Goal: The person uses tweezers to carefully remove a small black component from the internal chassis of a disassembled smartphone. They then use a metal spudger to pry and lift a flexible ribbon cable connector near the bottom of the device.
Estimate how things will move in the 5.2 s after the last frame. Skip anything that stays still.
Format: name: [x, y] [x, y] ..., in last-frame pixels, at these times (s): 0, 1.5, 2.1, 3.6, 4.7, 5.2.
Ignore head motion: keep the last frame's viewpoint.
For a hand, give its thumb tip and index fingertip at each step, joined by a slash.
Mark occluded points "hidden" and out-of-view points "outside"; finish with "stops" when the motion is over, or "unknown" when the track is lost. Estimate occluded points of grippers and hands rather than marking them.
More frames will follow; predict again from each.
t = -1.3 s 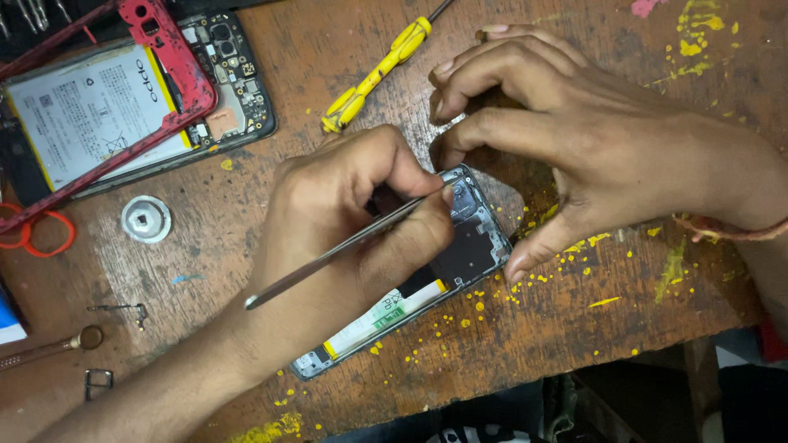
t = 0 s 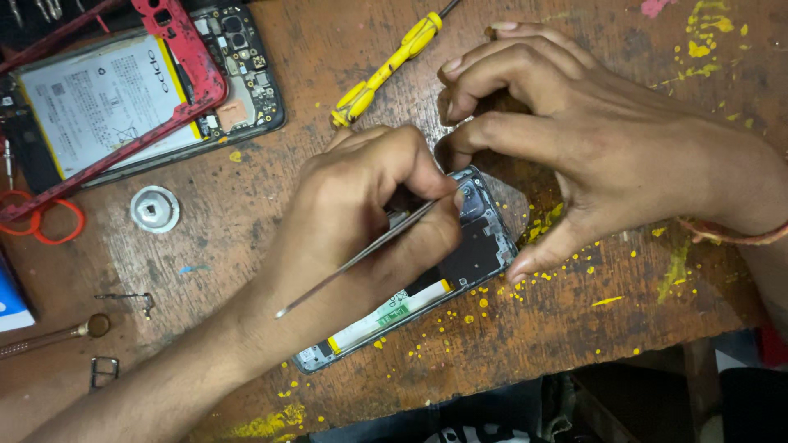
metal tweezers: [367, 251] [360, 263] [363, 262] [338, 188] [352, 231] [370, 233]
left hand: [457, 217]/[427, 203] [454, 234]/[424, 221] [454, 221]/[425, 208] [400, 161]/[383, 157] [411, 189]/[379, 168] [436, 184]/[407, 171]
right hand: [531, 286]/[463, 161] [535, 297]/[469, 170] [530, 294]/[463, 164] [489, 181]/[457, 160] [527, 239]/[518, 217] [715, 183]/[750, 180]

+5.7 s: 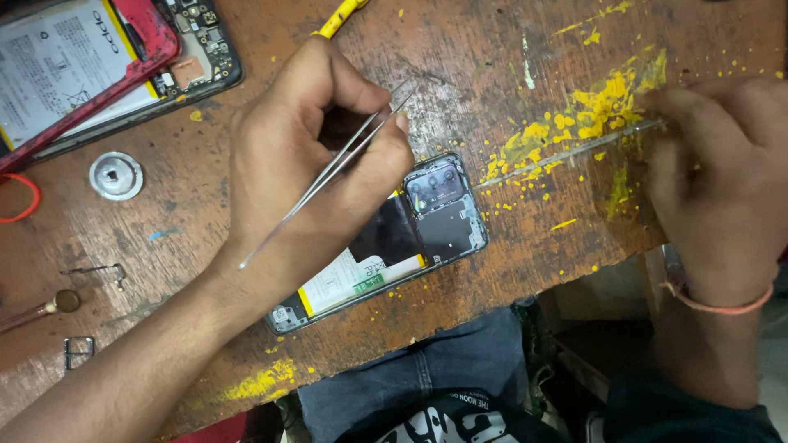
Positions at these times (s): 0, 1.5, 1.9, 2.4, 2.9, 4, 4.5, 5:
metal tweezers: [327, 174] [294, 143] [342, 411] [373, 373] [372, 373] [376, 385] [376, 386] [377, 376]
opened smartphone with green battery tab: [374, 246] [350, 241] [382, 191] [384, 185] stops
left hand: [398, 125]/[365, 119] [392, 141]/[404, 104] [387, 335]/[353, 341] [402, 315]/[373, 312] [400, 309]/[374, 308] [418, 322]/[395, 321] [425, 325]/[402, 324] [417, 317]/[394, 317]
right hand: [653, 140]/[668, 121] [445, 285]/[403, 201] [449, 294]/[467, 206] [439, 295]/[449, 199] [442, 290]/[437, 207] [448, 298]/[435, 206] stops

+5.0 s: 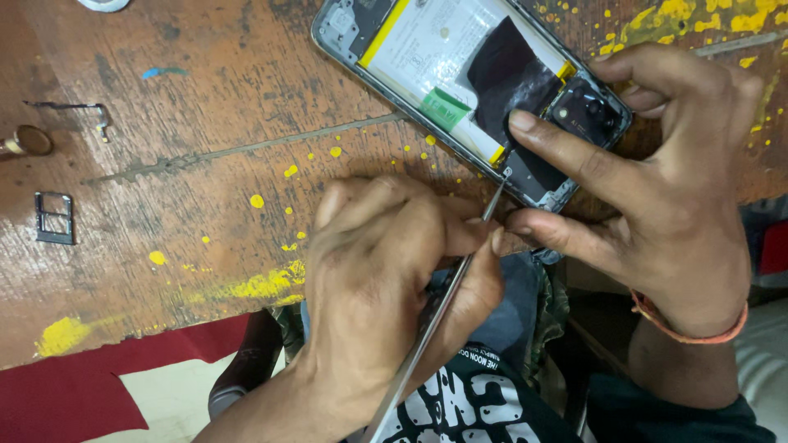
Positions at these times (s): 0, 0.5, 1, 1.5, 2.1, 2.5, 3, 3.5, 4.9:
metal tweezers: [437, 314] [434, 319] [437, 320] [439, 341] [437, 333] [441, 339] [432, 242] [511, 246] [532, 367]
opened smartphone with green battery tab: [473, 84] [471, 85] [463, 84] [470, 88] [477, 86] [472, 82] [515, 87] [504, 70] [425, 200]
left hand: [495, 251]/[473, 245] [494, 256]/[473, 250] [495, 257]/[473, 251] [503, 269]/[484, 260] [495, 267]/[467, 268] [494, 283]/[470, 274] [448, 230]/[492, 161] [516, 256]/[508, 198] [556, 360]/[555, 308]
right hand: [508, 241]/[524, 125] [506, 234]/[525, 124] [507, 234]/[522, 127] [516, 238]/[522, 128] [513, 247]/[528, 126] [513, 249]/[527, 125] [562, 209]/[566, 179] [639, 236]/[634, 200] unknown

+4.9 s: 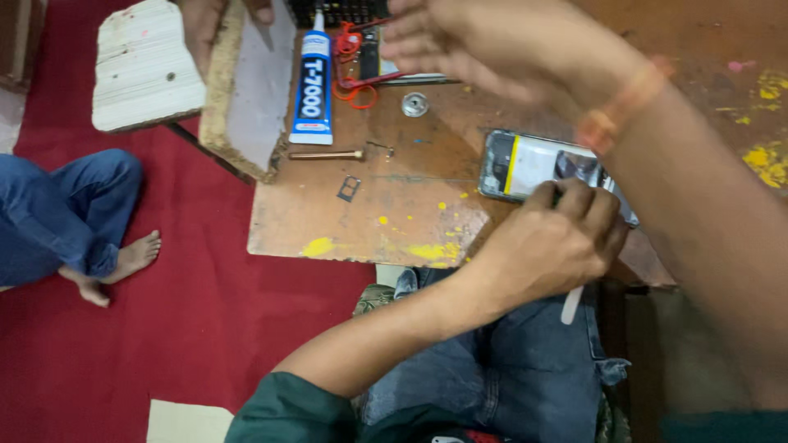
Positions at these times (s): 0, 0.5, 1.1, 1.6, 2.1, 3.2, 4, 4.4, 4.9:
metal tweezers: [590, 252] [587, 241] [603, 237] [607, 231] [607, 237] [594, 223] [604, 211] [591, 217] [582, 211]
opened smartphone with green battery tab: [557, 175] [557, 171] [595, 176] [622, 175] [637, 181] [636, 167] [618, 156] [593, 164] [580, 164]
left hand: [600, 243]/[598, 221] [591, 231]/[571, 217] [613, 224]/[624, 203] [622, 226]/[637, 204] [641, 218]/[656, 204] [618, 211]/[633, 197] [623, 203]/[644, 185] [596, 206]/[624, 187] [581, 202]/[607, 189]
right hand: [418, 16]/[396, 17] [655, 133]/[648, 123] [648, 239]/[655, 221] [659, 242]/[665, 227] [671, 229]/[681, 218] [665, 228]/[699, 228] [660, 207]/[687, 214] [641, 204]/[666, 210] [627, 201]/[656, 208]

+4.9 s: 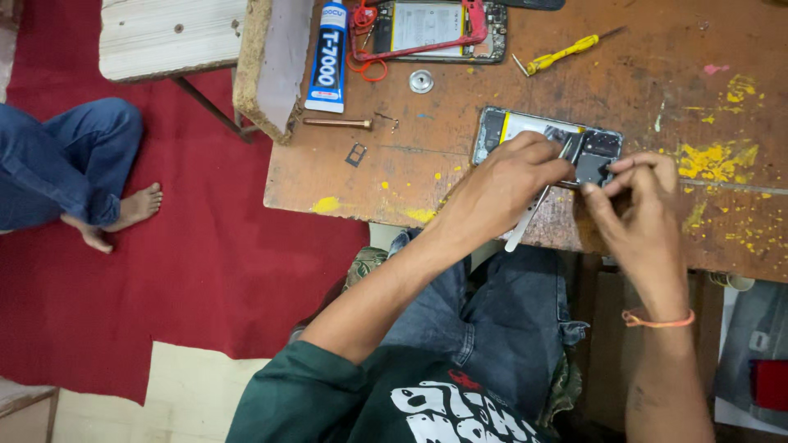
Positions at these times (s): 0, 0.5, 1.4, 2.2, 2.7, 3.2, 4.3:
opened smartphone with green battery tab: [548, 150] [549, 150] [548, 150] [545, 151] [551, 149] [560, 149] [564, 142]
left hand: [542, 183]/[566, 172] [543, 187]/[567, 174] [541, 189]/[567, 173] [541, 190]/[565, 174] [549, 183]/[577, 166] [568, 183]/[586, 156] [562, 183]/[583, 161]
right hand: [590, 189]/[615, 197] [602, 187]/[622, 192] [590, 190]/[616, 204] [601, 188]/[621, 193] [612, 190]/[626, 186] [599, 190]/[615, 189] [603, 186]/[608, 135]

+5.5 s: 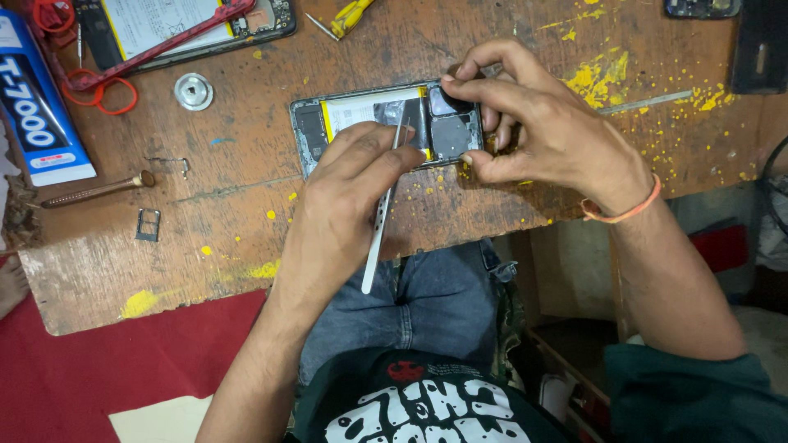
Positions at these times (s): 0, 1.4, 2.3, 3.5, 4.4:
metal tweezers: [385, 201] [386, 201] [385, 207] [308, 211] [251, 152]
opened smartphone with green battery tab: [385, 129] [386, 132] [385, 134] [378, 136] [436, 148]
left hand: [398, 197]/[415, 154] [398, 185]/[415, 155] [391, 188]/[412, 160] [306, 177]/[324, 132] [375, 209]/[306, 156]
right hand: [472, 164]/[447, 96] [459, 169]/[444, 94] [469, 165]/[444, 100] [452, 202]/[449, 115] [446, 200]/[455, 148]

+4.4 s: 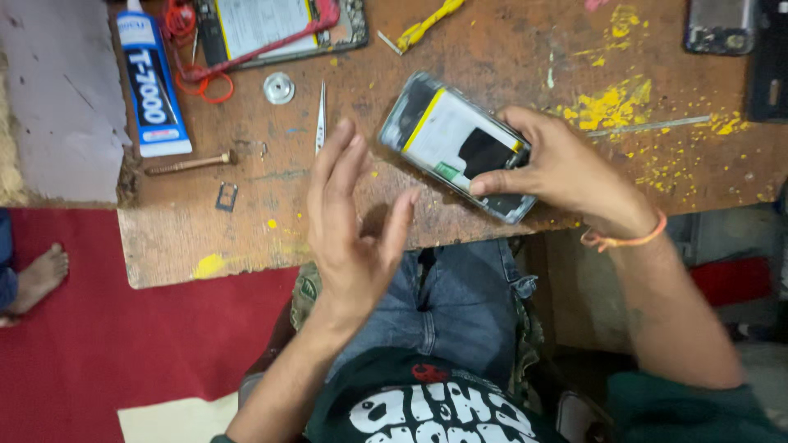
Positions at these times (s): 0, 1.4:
opened smartphone with green battery tab: [462, 148] [497, 95]
left hand: [409, 191]/[362, 136] [443, 150]/[446, 141]
right hand: [469, 192]/[478, 150] [471, 145]/[497, 115]

